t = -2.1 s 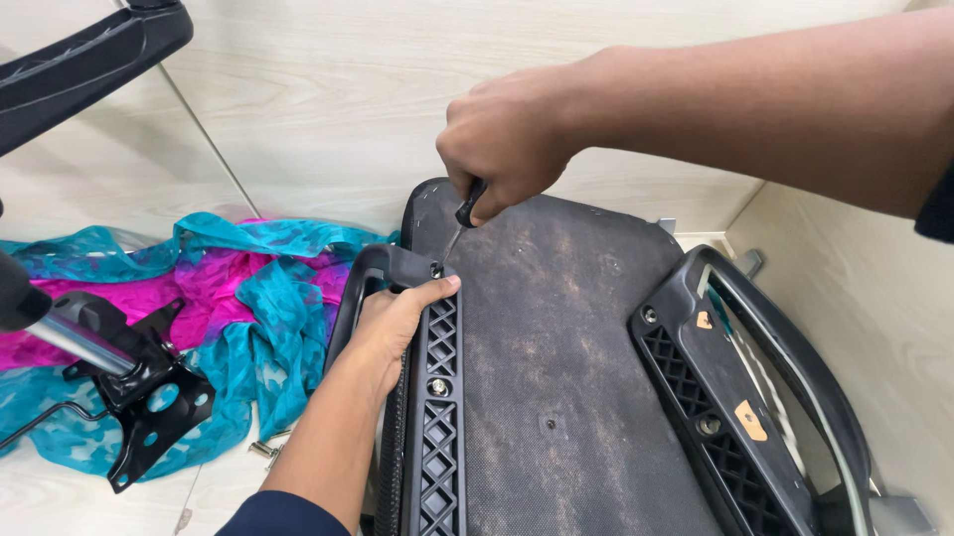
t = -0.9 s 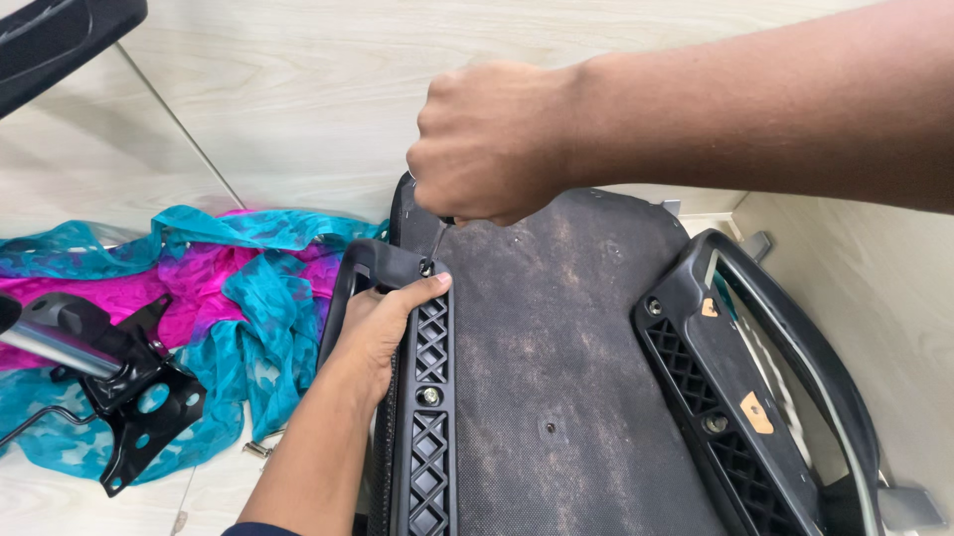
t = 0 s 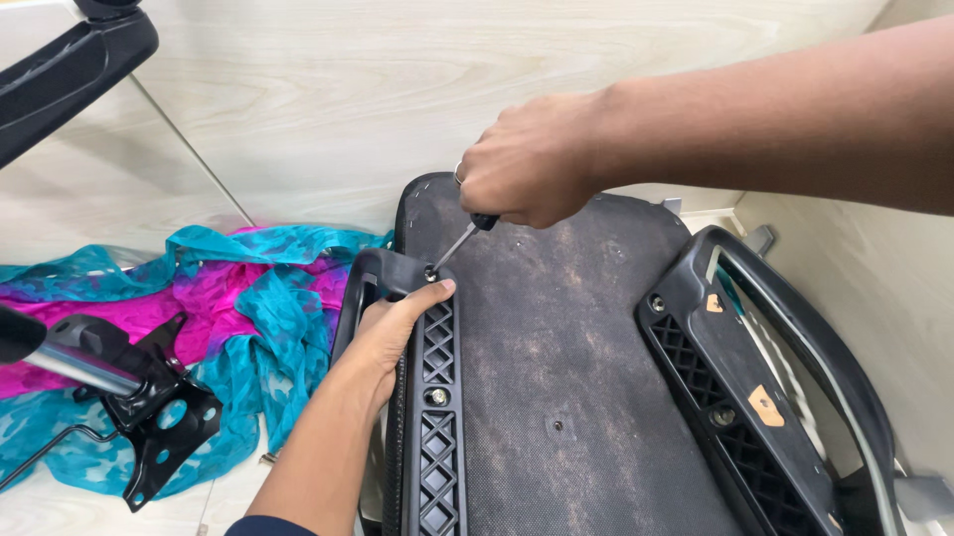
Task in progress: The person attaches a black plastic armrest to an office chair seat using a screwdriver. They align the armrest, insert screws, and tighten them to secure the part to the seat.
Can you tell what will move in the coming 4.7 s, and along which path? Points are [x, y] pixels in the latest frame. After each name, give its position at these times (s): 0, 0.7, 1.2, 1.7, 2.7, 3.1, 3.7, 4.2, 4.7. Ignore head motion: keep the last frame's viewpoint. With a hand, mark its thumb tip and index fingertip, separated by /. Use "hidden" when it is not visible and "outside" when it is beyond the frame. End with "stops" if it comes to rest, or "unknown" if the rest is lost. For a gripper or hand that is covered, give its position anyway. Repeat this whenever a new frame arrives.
black-handled screwdriver: [481, 222] [458, 222] [438, 211] [448, 199] [467, 213] [486, 226] [480, 238] [466, 229] [471, 218]
left hand: [448, 286]/[449, 299] [447, 308]/[443, 317] [449, 305]/[446, 313] [452, 303]/[443, 313] [454, 315]/[433, 320] [448, 328]/[423, 344] [454, 335]/[429, 343] stops
right hand: [507, 198]/[526, 190] [472, 193]/[517, 162] [465, 203]/[480, 155] [466, 209]/[507, 166] [490, 224]/[525, 189] [514, 201]/[476, 197] [517, 216]/[498, 201] [486, 241]/[521, 188] [475, 237]/[533, 206]

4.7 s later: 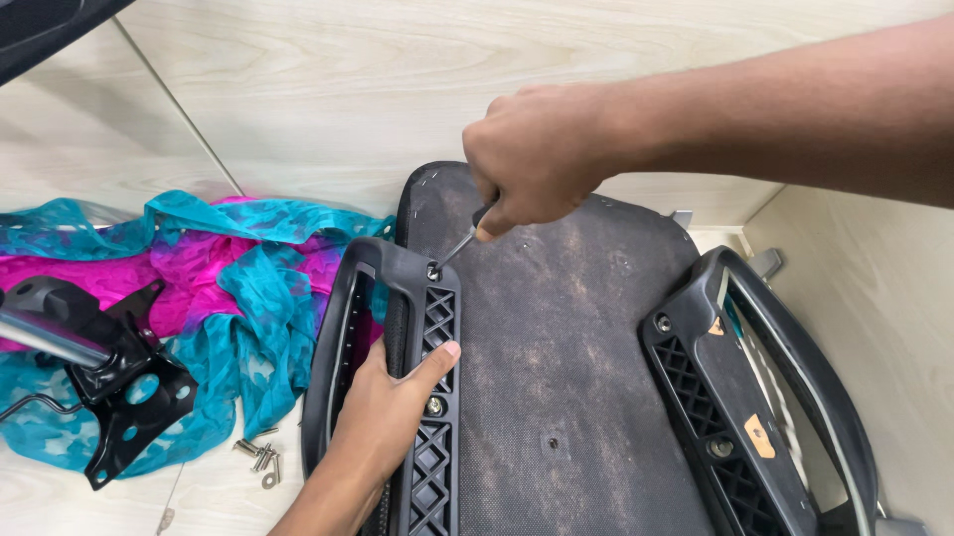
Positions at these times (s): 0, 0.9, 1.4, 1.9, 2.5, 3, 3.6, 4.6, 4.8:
black-handled screwdriver: [483, 217] [483, 227] [467, 240] [473, 220] [472, 212] [471, 217] [479, 214] [465, 201] [476, 206]
left hand: [455, 343]/[421, 333] [436, 365]/[426, 377] [444, 320]/[440, 338] [438, 272]/[443, 290] [436, 277]/[433, 290] [434, 280]/[432, 296] [435, 274]/[445, 301] [433, 276]/[437, 302] [431, 276]/[437, 301]
right hand: [484, 238]/[549, 211] [492, 211]/[507, 201] [507, 215]/[512, 198] [480, 211]/[514, 182] [497, 214]/[515, 198] [505, 230]/[544, 201] [515, 227]/[511, 178] [486, 216]/[486, 183] [488, 218]/[523, 190]

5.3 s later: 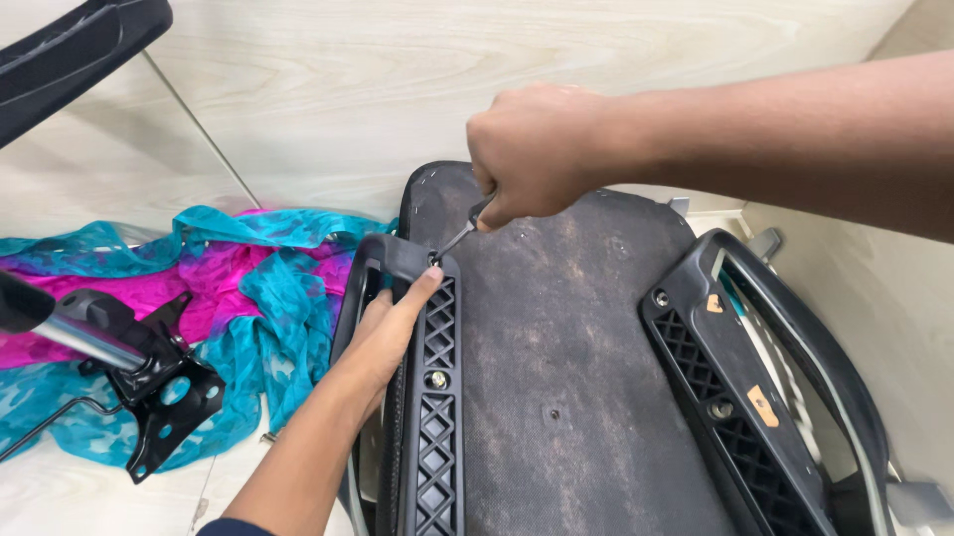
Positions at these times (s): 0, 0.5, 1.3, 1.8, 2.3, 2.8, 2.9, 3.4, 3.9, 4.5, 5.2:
black-handled screwdriver: [480, 213] [543, 277] [592, 453] outside [573, 531] outside outside [560, 534] outside outside outside
black plastic armrest: [435, 380] [430, 392] [419, 403] [428, 388] [428, 381] [427, 391] [427, 393] [426, 394] [428, 397] [422, 400] [419, 399]
left hand: [432, 274]/[434, 290] [396, 434]/[413, 421] [433, 514]/[397, 404] [429, 482]/[417, 434] [443, 502]/[390, 430] [432, 535]/[419, 426] outside/[414, 419] [415, 509]/[439, 451] [427, 527]/[436, 462] [421, 515]/[432, 456] [421, 500]/[428, 464]
right hand: [491, 229]/[523, 207] [545, 301]/[574, 268] [621, 500]/[651, 452] outside/[617, 522] outside/[632, 515] outside/[631, 531] outside/[598, 530] outside/[587, 491] outside/[607, 523] outside/[553, 533] outside

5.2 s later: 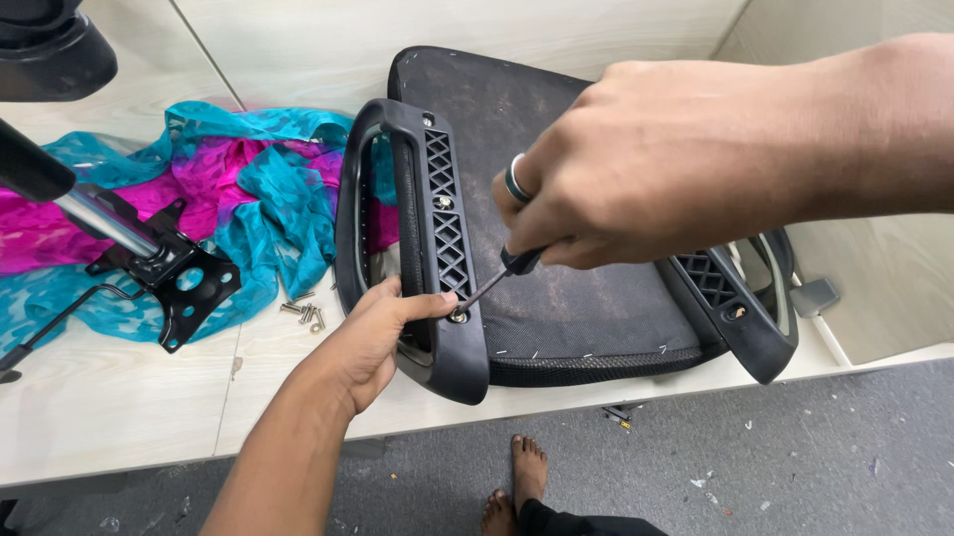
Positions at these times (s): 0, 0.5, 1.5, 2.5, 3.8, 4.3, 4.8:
black-handled screwdriver: [519, 259] [527, 276] [504, 283] [513, 264] [518, 274] [522, 259] [529, 252]
left hand: [451, 298]/[448, 288] [450, 308]/[440, 286] [451, 248]/[446, 275] [443, 248]/[441, 272] [453, 251]/[422, 291] [451, 247]/[421, 286] [452, 247]/[418, 285]
right hand: [552, 276]/[539, 240] [546, 262]/[562, 258] [557, 247]/[519, 236] [542, 283]/[540, 231] [541, 297]/[534, 253] [578, 267]/[552, 216] [546, 222]/[569, 217]

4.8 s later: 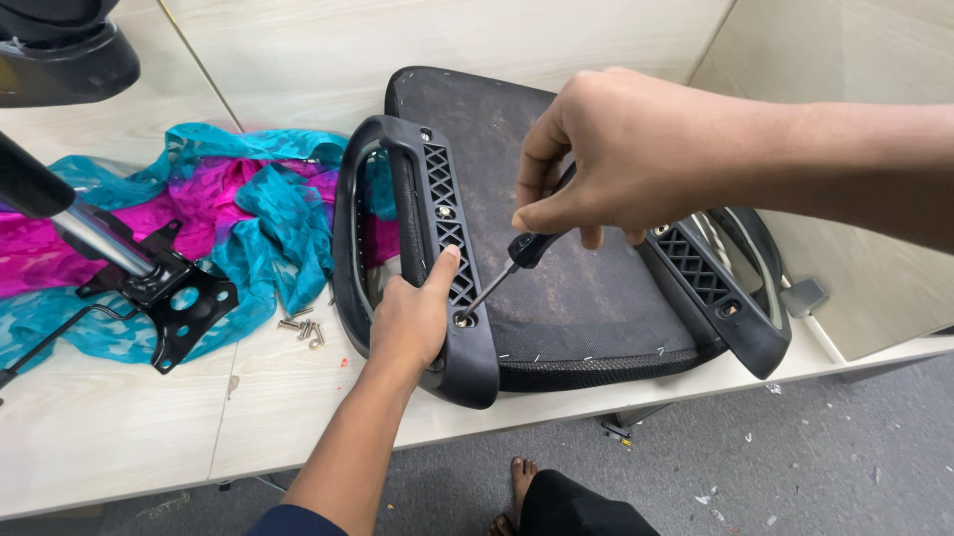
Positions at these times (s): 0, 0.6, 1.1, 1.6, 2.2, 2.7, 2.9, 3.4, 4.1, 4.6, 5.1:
black-handled screwdriver: [529, 246] [545, 238] [525, 232] [507, 232] [522, 236] [524, 246] [532, 241] [522, 230] [515, 228] [515, 232] [525, 229]
left hand: [453, 250]/[419, 291] [452, 252]/[419, 290] [451, 255]/[417, 291] [452, 255]/[425, 286] [451, 256]/[420, 282] [446, 257]/[429, 273] [458, 289]/[395, 278] [502, 367]/[387, 289] [490, 372]/[387, 288] [499, 372]/[388, 293] [501, 349]/[389, 281]
right hand: [545, 216]/[566, 212] [568, 199]/[566, 191] [549, 196]/[538, 154] [517, 180]/[526, 159] [539, 177]/[543, 166] [526, 192]/[538, 170] [552, 182]/[569, 176] [535, 182]/[543, 133] [539, 180]/[515, 127] [517, 175]/[517, 144] [528, 168]/[537, 157]

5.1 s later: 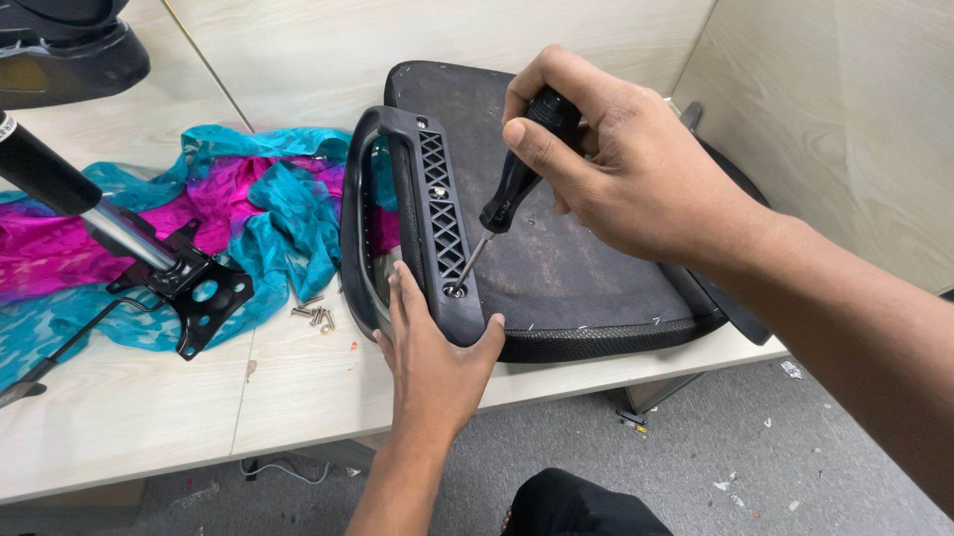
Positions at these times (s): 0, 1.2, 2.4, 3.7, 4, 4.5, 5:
black-handled screwdriver: [508, 195] [505, 213] [501, 218] [508, 238] [481, 249] [498, 226] [480, 233]
left hand: [499, 322]/[392, 260] [503, 316]/[398, 270] [497, 319]/[404, 267] [445, 245]/[417, 273] [446, 245]/[409, 276] [448, 246]/[407, 280] [445, 241]/[414, 270]
right hand: [508, 134]/[519, 126] [507, 182]/[534, 143] [509, 193]/[546, 176] [543, 231]/[560, 202] [518, 201]/[557, 176] [504, 246]/[584, 211] [510, 197]/[510, 181]

